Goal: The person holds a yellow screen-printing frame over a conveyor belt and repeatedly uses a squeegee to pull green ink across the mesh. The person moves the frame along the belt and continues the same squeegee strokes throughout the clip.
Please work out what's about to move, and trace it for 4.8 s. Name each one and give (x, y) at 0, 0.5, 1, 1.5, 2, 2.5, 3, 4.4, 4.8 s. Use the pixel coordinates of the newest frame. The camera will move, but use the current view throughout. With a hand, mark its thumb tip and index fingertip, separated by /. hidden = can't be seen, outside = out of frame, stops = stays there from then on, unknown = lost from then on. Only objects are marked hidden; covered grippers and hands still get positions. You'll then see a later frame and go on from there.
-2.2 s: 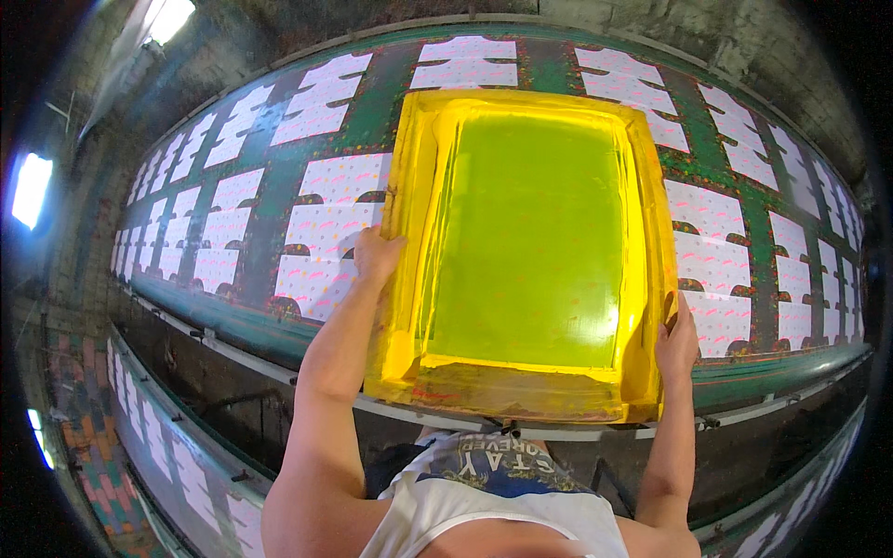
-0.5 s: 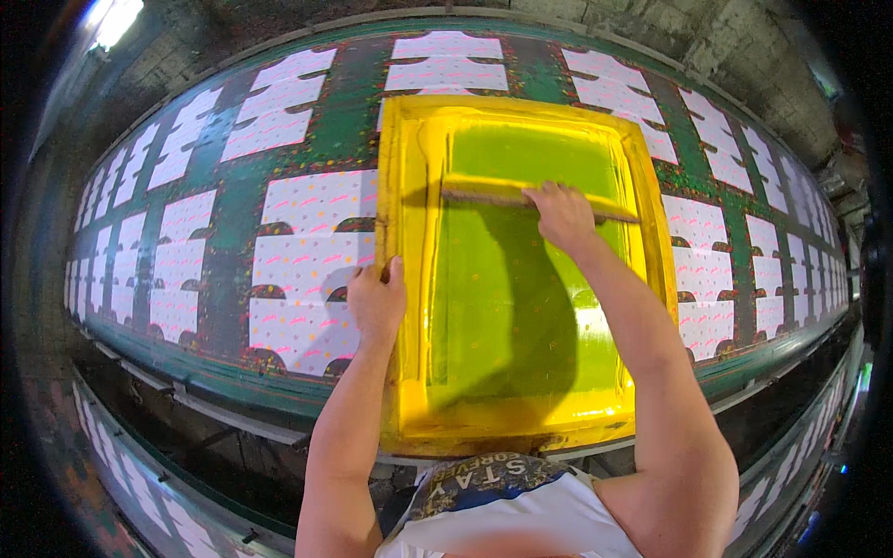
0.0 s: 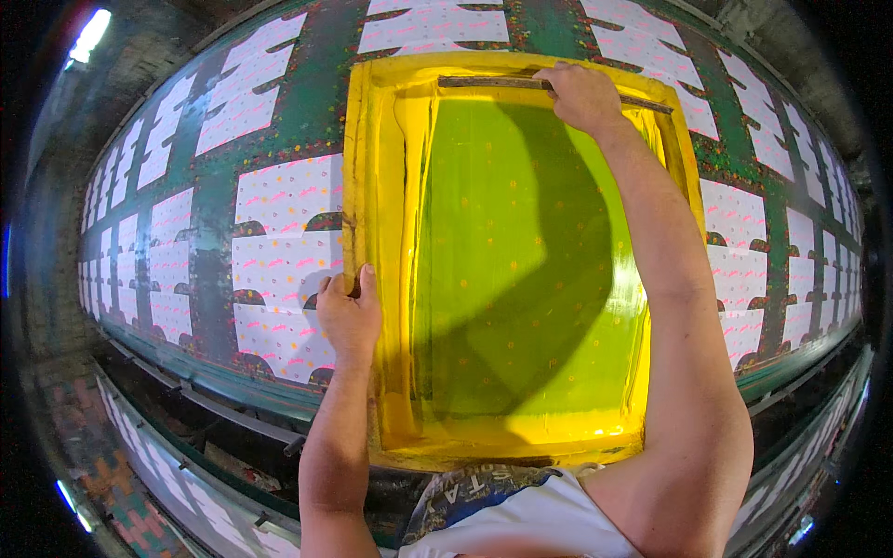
yellow screen-printing frame: (519, 254) (525, 263) (528, 277) (541, 262) (555, 282) (545, 278) (616, 280) (723, 285) (707, 282)
wooden squeegee: (555, 89) (556, 175) (546, 378) (531, 437) (521, 428) (526, 433) (580, 431) (705, 408) (711, 404)
left hand: (367, 270)/(356, 286) (364, 259)/(352, 274) (379, 248)/(357, 251) (368, 242)/(343, 246) (352, 240)/(328, 254) (363, 257)/(336, 254) (390, 243)/(379, 241) (603, 265)/(584, 257) (623, 266)/(600, 257)
right hand: (559, 93)/(541, 80) (564, 183)/(555, 174) (550, 383)/(534, 369) (507, 459)/(515, 432) (665, 373)/(690, 347) (675, 344)/(695, 313) (720, 338)/(736, 309) (763, 359)/(776, 335) (724, 419)/(721, 403)

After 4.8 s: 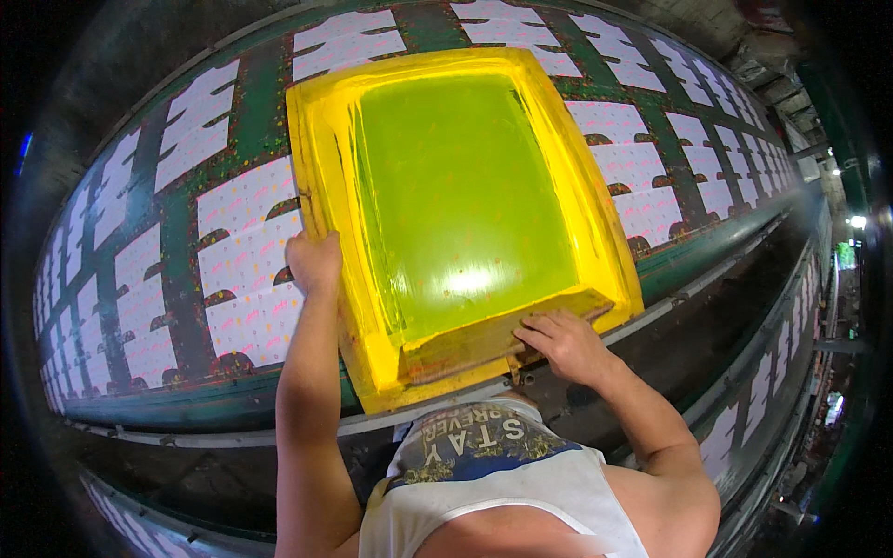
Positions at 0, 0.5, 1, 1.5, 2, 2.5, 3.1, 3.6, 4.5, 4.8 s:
wooden squeegee: (505, 339) (511, 346) (510, 353) (511, 357) (512, 354) (494, 368) (488, 310) (435, 111) (465, 143) (494, 237)
left hand: (335, 235)/(319, 236) (333, 228)/(315, 227) (321, 235)/(308, 227) (316, 243)/(304, 224) (312, 246)/(299, 230) (305, 218)/(296, 211) (316, 207)/(306, 209) (310, 211)/(309, 227) (308, 205)/(303, 218) (317, 199)/(305, 204)
right hand: (542, 352)/(519, 333) (528, 351)/(506, 334) (523, 374)/(511, 349) (603, 243)/(613, 210) (603, 245)/(612, 211) (552, 365)/(538, 341) (492, 328)/(478, 309) (445, 115)/(426, 108) (475, 147)/(464, 144) (506, 237)/(492, 231)

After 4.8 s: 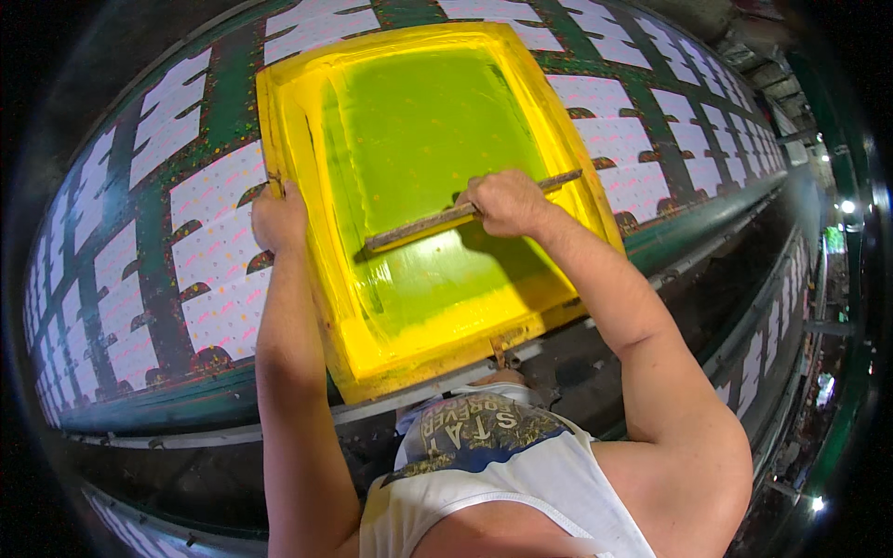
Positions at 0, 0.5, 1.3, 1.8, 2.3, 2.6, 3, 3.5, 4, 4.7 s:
yellow screen-printing frame: (435, 198) (443, 191) (449, 182) (450, 180) (525, 155) (587, 147) (609, 146) (604, 151) (562, 159) (602, 147)
wooden squeegee: (474, 213) (497, 312) (493, 325) (496, 329) (563, 290) (629, 270) (650, 260) (644, 260) (605, 288) (658, 238)
left hand: (289, 182)/(278, 188) (300, 209)/(274, 205) (285, 215)/(263, 237) (285, 232)/(270, 234) (335, 189)/(326, 187) (449, 168)/(437, 169) (494, 164)/(485, 165) (487, 171)/(471, 172) (469, 143)/(457, 134) (511, 131)/(489, 131)
right hand: (486, 214)/(472, 208) (493, 325)/(493, 311) (581, 221)/(591, 185) (592, 207)/(595, 173) (635, 182)/(637, 155) (668, 183)/(671, 160) (679, 184)/(681, 162) (674, 189)/(679, 164) (677, 260)/(672, 245) (664, 243)/(651, 237)

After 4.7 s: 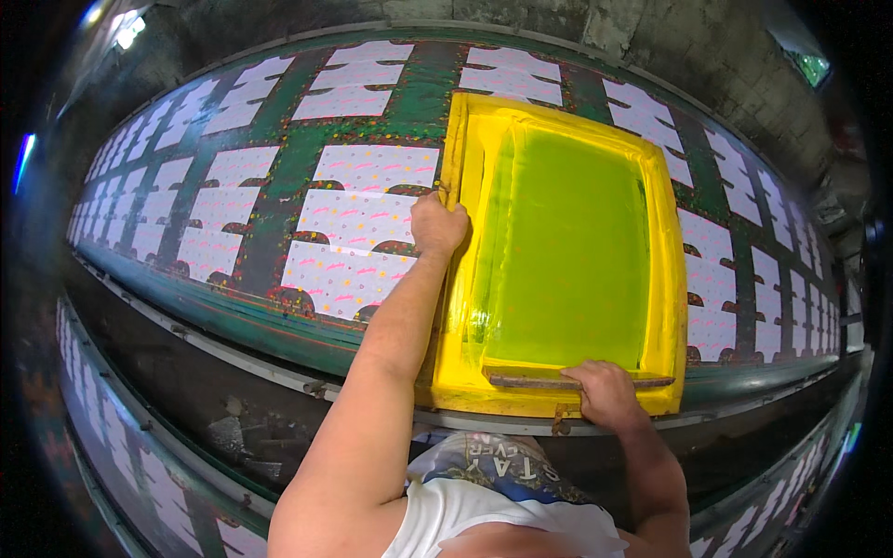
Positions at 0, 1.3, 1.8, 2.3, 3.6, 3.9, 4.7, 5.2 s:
yellow screen-printing frame: (565, 254) (538, 251) (549, 256) (561, 250) (560, 266) (556, 266) stops
wooden squeegee: (578, 378) (581, 134) (585, 167) (574, 323) (572, 335) (578, 284) (570, 378) (565, 396)
left hand: (457, 207)/(439, 202) (461, 203)/(436, 204) (460, 199)/(436, 202) (456, 205)/(444, 187) (435, 232)/(409, 241) (435, 232)/(411, 241) (426, 231)/(402, 244) (421, 247)/(403, 245)
right hand: (583, 388)/(568, 374) (583, 136)/(570, 123) (586, 171)/(581, 161) (586, 328)/(565, 316) (590, 343)/(576, 337) (592, 294)/(580, 282) (576, 382)/(575, 376) (586, 398)/(594, 373)

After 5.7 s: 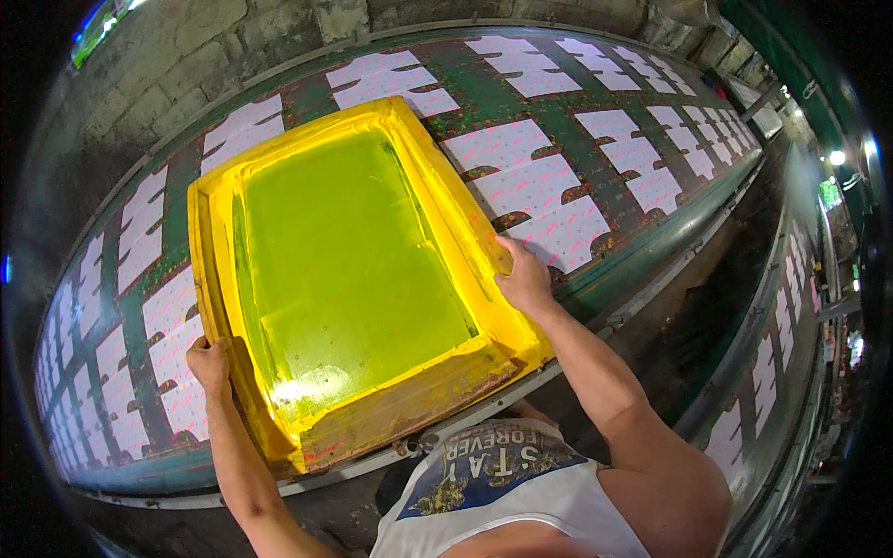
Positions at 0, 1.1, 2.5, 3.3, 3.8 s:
yellow screen-printing frame: (356, 279) (512, 200) (512, 217) (517, 211) (513, 209)
wooden squeegee: (409, 407) (583, 310) (595, 300) (579, 290) (502, 172)
left hand: (221, 341)/(219, 338) (406, 267)/(395, 279) (410, 271)/(399, 281) (419, 265)/(409, 270) (415, 265)/(406, 277)
right hand: (501, 273)/(499, 233) (627, 216)/(625, 185) (597, 305)/(581, 296) (586, 296)/(569, 288) (506, 175)/(486, 172)

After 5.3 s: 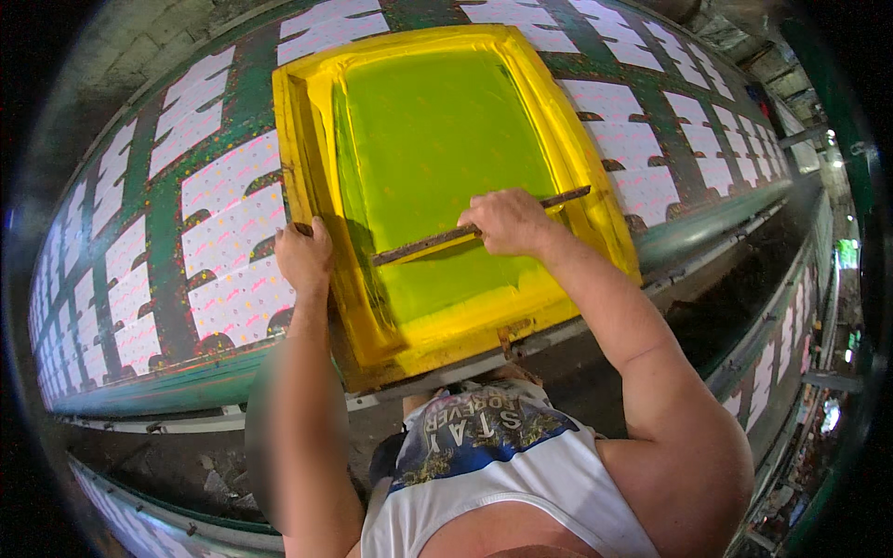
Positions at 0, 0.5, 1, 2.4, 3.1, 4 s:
yellow screen-printing frame: (449, 198) (456, 185) (437, 183) (552, 148) (608, 146) (586, 168)
wooden squeegee: (484, 227) (503, 315) (464, 323) (595, 280) (649, 260) (639, 283)
left hand: (315, 219)/(303, 233) (311, 217)/(297, 229) (294, 220)/(280, 244) (390, 192)/(377, 204) (512, 177)/(495, 185) (504, 171)/(487, 173)
right hand: (488, 229)/(469, 227) (490, 334)/(483, 304) (589, 242)/(594, 214) (652, 176)/(651, 154) (686, 182)/(686, 161) (694, 200)/(694, 181)

